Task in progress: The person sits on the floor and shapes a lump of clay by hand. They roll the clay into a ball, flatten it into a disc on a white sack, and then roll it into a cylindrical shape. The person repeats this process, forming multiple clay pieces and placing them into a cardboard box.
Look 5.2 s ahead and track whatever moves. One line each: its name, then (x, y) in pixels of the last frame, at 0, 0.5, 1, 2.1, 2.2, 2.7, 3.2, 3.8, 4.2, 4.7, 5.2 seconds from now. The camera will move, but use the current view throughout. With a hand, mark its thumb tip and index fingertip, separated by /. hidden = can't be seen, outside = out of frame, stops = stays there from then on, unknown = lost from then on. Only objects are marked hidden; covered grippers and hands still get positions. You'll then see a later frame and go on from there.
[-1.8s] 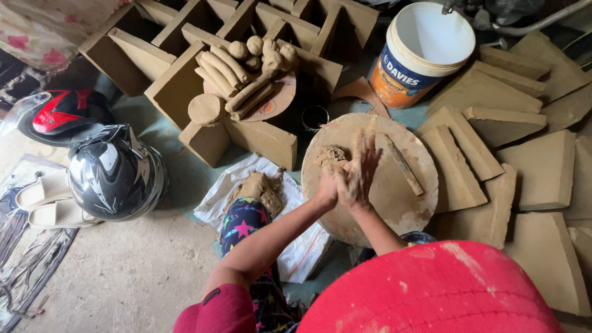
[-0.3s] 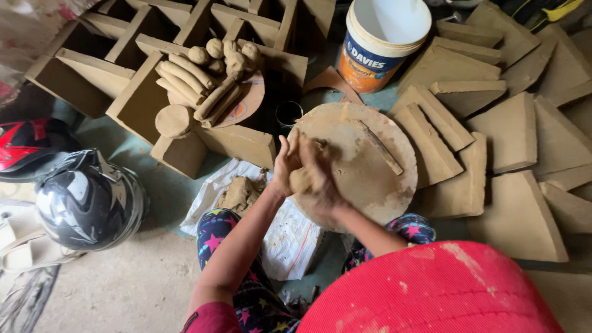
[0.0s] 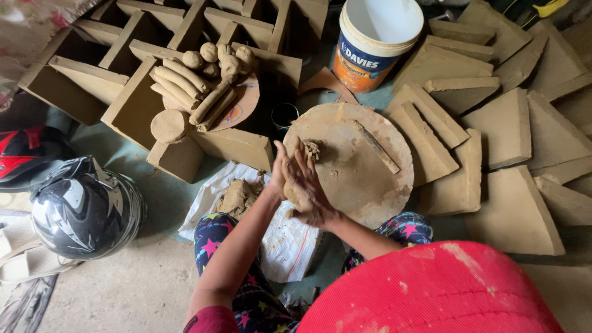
smooth hand-sized piece of clay: (295, 191) (307, 177) (316, 172) (322, 167) (307, 178) (308, 176) (346, 165) (428, 182) (444, 203) (424, 200) (408, 200)
left hand: (272, 141)/(299, 136) (275, 141)/(308, 133) (308, 158)/(313, 156) (311, 147)/(317, 132) (298, 140)/(310, 129) (283, 138)/(322, 141) (294, 141)/(309, 134) (319, 213)/(312, 179) stops
right hand: (306, 167)/(319, 135) (293, 181)/(302, 157) (319, 165)/(343, 128) (330, 136)/(343, 106) (296, 191)/(311, 136) (305, 182)/(311, 132) (356, 149)/(342, 155) (403, 186)/(450, 172) (414, 211)/(476, 196) (397, 211)/(456, 195) (393, 213)/(437, 191)

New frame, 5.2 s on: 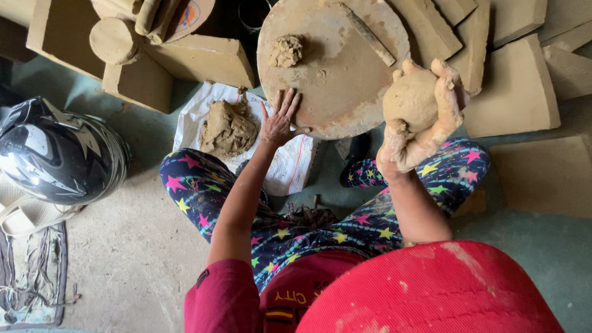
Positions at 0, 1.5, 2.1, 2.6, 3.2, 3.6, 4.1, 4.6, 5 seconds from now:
smooth hand-sized piece of clay: (412, 100) (349, 118) (346, 150) (351, 122) (349, 114) (348, 109) (331, 101) (329, 107) (328, 111)
left hand: (311, 133)/(298, 93) (308, 152)/(300, 150) (307, 165)/(297, 164) (302, 186)/(290, 184) (300, 163)/(288, 154) (304, 161)/(305, 125) (304, 161)/(305, 121) (297, 159)/(296, 119) (299, 158)/(293, 117)
right hand: (392, 122)/(452, 79) (348, 76)/(354, 60) (344, 104)/(349, 89) (348, 124)/(353, 107) (339, 124)/(345, 100) (337, 119)/(343, 92) (330, 107)/(349, 84) (301, 88)/(325, 52) (328, 66)/(333, 38)

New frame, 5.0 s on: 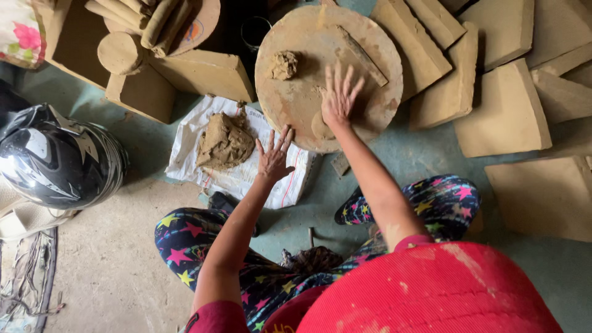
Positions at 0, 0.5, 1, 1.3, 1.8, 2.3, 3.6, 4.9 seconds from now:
right hand: (326, 83)/(330, 57) (301, 98)/(320, 69) (317, 83)/(331, 54) (310, 84)/(323, 54) (307, 96)/(323, 66) (319, 86)/(329, 68) (314, 131)/(319, 109) (325, 131)/(317, 106)

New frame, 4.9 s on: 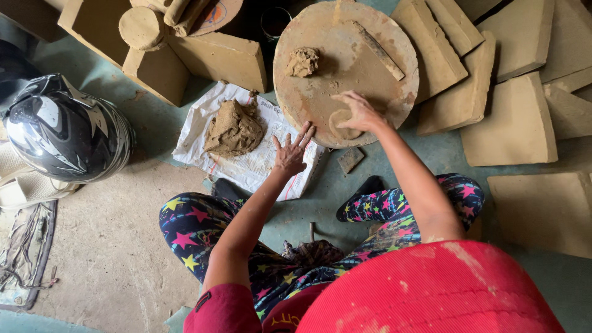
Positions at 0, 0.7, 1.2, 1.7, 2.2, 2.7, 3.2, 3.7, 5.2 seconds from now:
smooth hand-sized piece of clay: (345, 124) (364, 112) (327, 128) (310, 126) (202, 103) (191, 119) (202, 146) (196, 141) (200, 128)
small crumpled clay-covered wad: (302, 62) (302, 62) (302, 62) (302, 62) (302, 62) (302, 62) (302, 62) (274, 123) hidden
white woven sack: (257, 153) (257, 153) (257, 153) (257, 153) (272, 154) (268, 150) (259, 162) stops
left hand: (304, 166)/(313, 127) (317, 139)/(313, 121) (326, 140)/(327, 117) (314, 137)/(307, 111) (191, 114)/(188, 90) (182, 117)/(192, 115) (203, 141)/(202, 140) (196, 135)/(198, 137) (202, 123)/(179, 122)
right hand: (339, 129)/(333, 103) (357, 114)/(359, 107) (344, 132)/(339, 116) (348, 128)/(354, 108) (300, 179)/(305, 161) (295, 161)/(303, 154) (303, 96)/(330, 54) (273, 137)/(284, 109) (316, 189)/(327, 167)

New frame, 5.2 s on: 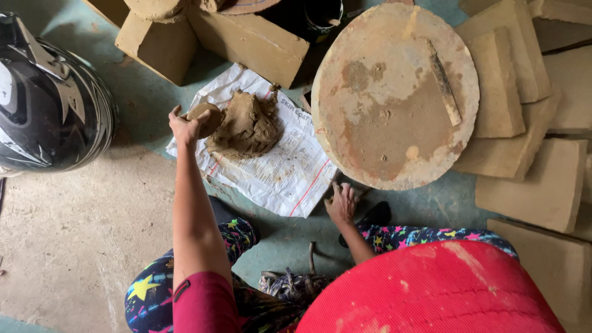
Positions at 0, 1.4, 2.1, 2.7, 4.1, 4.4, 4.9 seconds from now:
smooth hand-sized piece of clay: (204, 119) (209, 158) (272, 84) (310, 18) (412, 101) (425, 104) (371, 58)
white woven sack: (264, 159) (255, 200) (355, 189) (400, 102) (430, 154) stops
large rough mound of clay: (244, 126) (246, 173) (352, 142) (371, 57) (377, 91) stops
left hand: (207, 114)/(178, 107) (208, 153)/(197, 149) (281, 79)/(265, 65) (319, 12)/outside (390, 74)/(412, 71) (442, 119)/(446, 76) (399, 59)/(383, 33)
right hand: (323, 201)/(337, 180) (285, 194)/(279, 182) (465, 178)/(443, 158) (466, 122)/(463, 108) (428, 129)/(440, 95) (427, 120)/(456, 96) (384, 105)/(405, 82)

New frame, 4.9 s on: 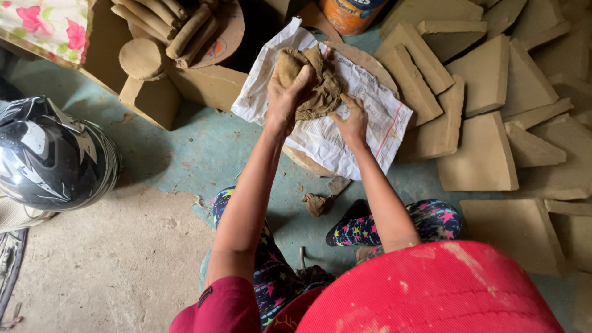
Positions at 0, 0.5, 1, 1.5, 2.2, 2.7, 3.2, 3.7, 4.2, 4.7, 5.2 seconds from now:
smooth hand-sized piece of clay: (291, 70) (320, 89) (322, 86) (342, 101) (334, 120) (364, 104) (349, 123) (349, 115) (359, 128) (330, 155) (336, 141)
left hand: (306, 68)/(299, 55) (294, 71)/(328, 65) (321, 78)/(323, 62) (342, 87)/(349, 84) (310, 79)/(343, 76) (317, 84)/(347, 72) (330, 85)/(360, 87) (342, 92)/(354, 99) (360, 111)/(350, 86) (327, 95)/(353, 100) (312, 89)/(345, 92)
right hand: (331, 114)/(343, 95) (333, 103)/(341, 87) (329, 115)/(327, 113) (345, 103)/(348, 102) (332, 113)/(332, 97) (385, 106)/(370, 91) (348, 111)/(354, 91) (352, 111)/(366, 84) (400, 101)/(399, 68) (352, 119)/(375, 84) (332, 144)/(328, 137)

